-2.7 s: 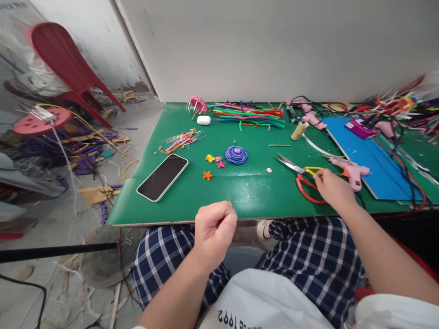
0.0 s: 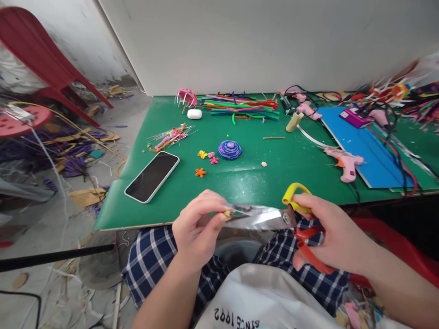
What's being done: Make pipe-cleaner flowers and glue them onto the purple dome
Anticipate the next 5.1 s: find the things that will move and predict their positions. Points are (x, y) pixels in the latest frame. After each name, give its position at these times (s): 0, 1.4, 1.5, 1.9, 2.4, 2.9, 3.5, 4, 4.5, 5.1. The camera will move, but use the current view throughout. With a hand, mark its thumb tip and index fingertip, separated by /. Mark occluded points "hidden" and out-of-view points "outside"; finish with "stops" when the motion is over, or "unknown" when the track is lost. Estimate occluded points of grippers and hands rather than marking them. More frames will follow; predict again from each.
red and yellow scissors: (285, 221) (286, 221) (285, 224) (294, 214) (291, 218) (291, 205) (287, 161) stops
short wooden stick: (228, 215) (233, 216) (232, 217) (230, 213) (234, 215) (240, 220) hidden hidden hidden hidden
pink hot glue gun: (346, 163) (346, 163) (346, 163) (346, 163) (346, 163) (346, 163) (346, 163) (349, 161) (357, 161) (358, 164)
left hand: (228, 214)/(231, 210) (228, 216)/(233, 217) (228, 217)/(233, 219) (229, 210)/(232, 210) (229, 217)/(235, 214) (237, 218)/(241, 216) (244, 204)/(254, 195) (249, 201)/(253, 192) (249, 202)/(256, 197) (250, 203)/(256, 198)
right hand: (285, 250)/(287, 206) (291, 227)/(285, 208) (289, 228)/(283, 211) (289, 229)/(292, 207) (292, 225)/(289, 204) (287, 212)/(292, 199) (281, 170)/(285, 162) (346, 164)/(351, 174) (351, 161)/(339, 165) (340, 165)/(345, 174)

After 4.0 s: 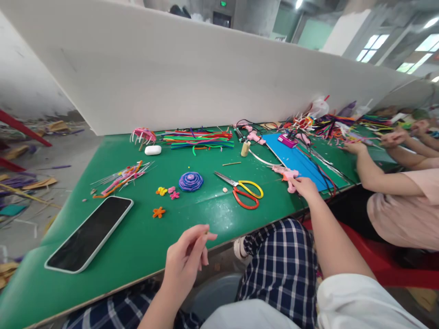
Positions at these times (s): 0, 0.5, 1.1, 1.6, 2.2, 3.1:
pink hot glue gun: (289, 176) (291, 177) (291, 179) (292, 178) (290, 175) (281, 162)
left hand: (203, 238)/(207, 227) (206, 238)/(212, 230) (206, 239)/(213, 232) (207, 239)/(214, 232) (208, 238)/(215, 231) (212, 239)/(218, 232)
right hand: (288, 179)/(294, 186) (288, 177)/(283, 180) (282, 182)/(288, 188) (282, 184)/(292, 192) (279, 180)/(285, 185) (281, 175)/(289, 175)

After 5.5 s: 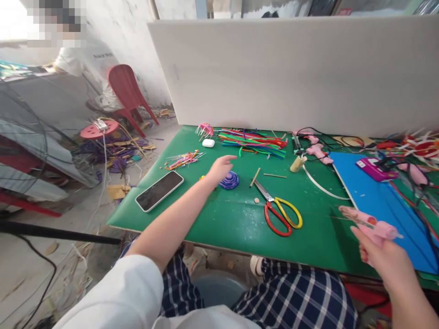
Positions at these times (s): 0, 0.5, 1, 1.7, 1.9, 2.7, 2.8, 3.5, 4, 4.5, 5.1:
pink hot glue gun: hidden hidden (330, 174) (268, 197) (268, 196) (262, 196) (262, 196) (263, 196) (262, 196) (263, 197) (283, 185)
yellow pipe-cleaner flower: (203, 177) (202, 178) (208, 170) (223, 184) (222, 185) (220, 187) (221, 186) (221, 187) (220, 186) (220, 186) (220, 181)
left hand: (231, 168)/(235, 159) (203, 180)/(204, 178) (207, 171)/(206, 171) (216, 191)/(223, 188) (216, 192)/(223, 189) (217, 192)/(222, 191) (217, 192)/(222, 191) (217, 191)/(222, 190) (216, 191)/(222, 190) (217, 191)/(222, 189) (217, 181)/(217, 182)

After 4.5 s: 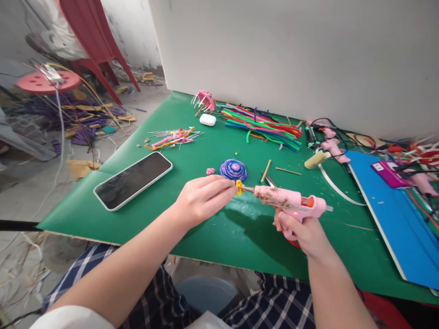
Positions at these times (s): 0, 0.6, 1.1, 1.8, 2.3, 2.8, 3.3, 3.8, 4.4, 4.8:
pink hot glue gun: (293, 205) (323, 191) (391, 196) (376, 195) (371, 194) (342, 190) (316, 189) (312, 196) (315, 203) (312, 204)
yellow pipe-cleaner flower: (239, 187) (231, 176) (230, 174) stops
left hand: (231, 194)/(239, 192) (227, 175)/(225, 177) (229, 172)/(224, 174) (229, 173)/(225, 175) (228, 172)/(222, 176) (228, 171)/(222, 175) (220, 169)/(227, 169) (217, 176)/(228, 174) (217, 171)/(226, 171) (218, 179)/(228, 177)
right hand: (275, 213)/(277, 222) (305, 192)/(303, 196) (365, 193)/(358, 199) (350, 192)/(346, 198) (345, 192)/(343, 197) (321, 194)/(327, 202) (313, 205)/(317, 194) (309, 205)/(316, 200) (313, 191)/(312, 186) (233, 168)/(232, 157)

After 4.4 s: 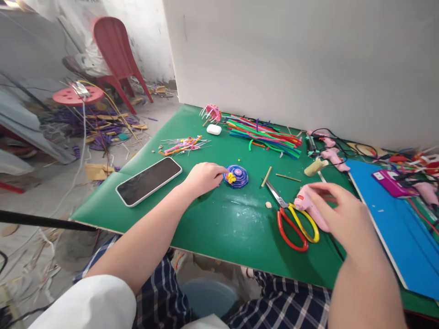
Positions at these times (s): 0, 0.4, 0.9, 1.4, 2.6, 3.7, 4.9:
yellow pipe-cleaner flower: (230, 177) (229, 177) (228, 177) (227, 178) (233, 171) (225, 167) (228, 163)
left hand: (221, 174)/(229, 175) (222, 182)/(231, 180) (229, 178)/(227, 177) (229, 180)/(227, 178) (229, 175)/(230, 155) (227, 172)/(227, 151) (221, 163)/(227, 155)
right hand: (306, 194)/(306, 189) (236, 172)/(235, 163) (234, 173)/(239, 162) (235, 172)/(245, 157) (248, 165)/(252, 157) (244, 166)/(247, 155) (245, 163)/(244, 164)

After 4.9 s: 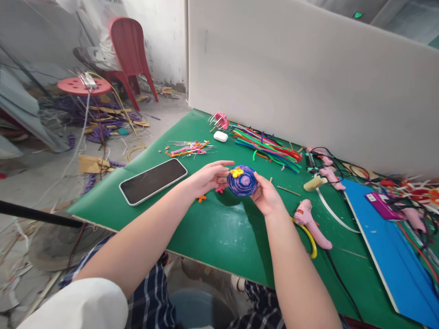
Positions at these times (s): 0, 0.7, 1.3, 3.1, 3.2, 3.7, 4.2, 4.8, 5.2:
pink hot glue gun: (309, 221) (309, 221) (309, 221) (332, 228) (343, 222) (305, 232) (297, 231) (293, 229) (292, 228)
yellow pipe-cleaner flower: (237, 172) (240, 167) (259, 170) (243, 181) stops
orange pipe-cleaner flower: (202, 198) (202, 198) (202, 198) (239, 175) (240, 174) (253, 191) (253, 195) stops
purple pipe-cleaner dome: (242, 181) (236, 178) (248, 169) (235, 179) stops
left hand: (230, 171)/(235, 164) (230, 171)/(230, 163) (202, 179)/(205, 175) (229, 177)/(237, 175) (229, 176)/(237, 175) (243, 194)/(247, 196) (243, 196)/(245, 199) (243, 196)/(245, 197) (242, 194)/(247, 196)
right hand: (252, 173)/(251, 174) (248, 175)/(247, 172) (253, 175)/(261, 176) (328, 226)/(326, 229) (335, 226)/(330, 226) (289, 240)/(277, 235) (281, 238)/(276, 239) (278, 236)/(274, 243) (278, 234)/(275, 238)

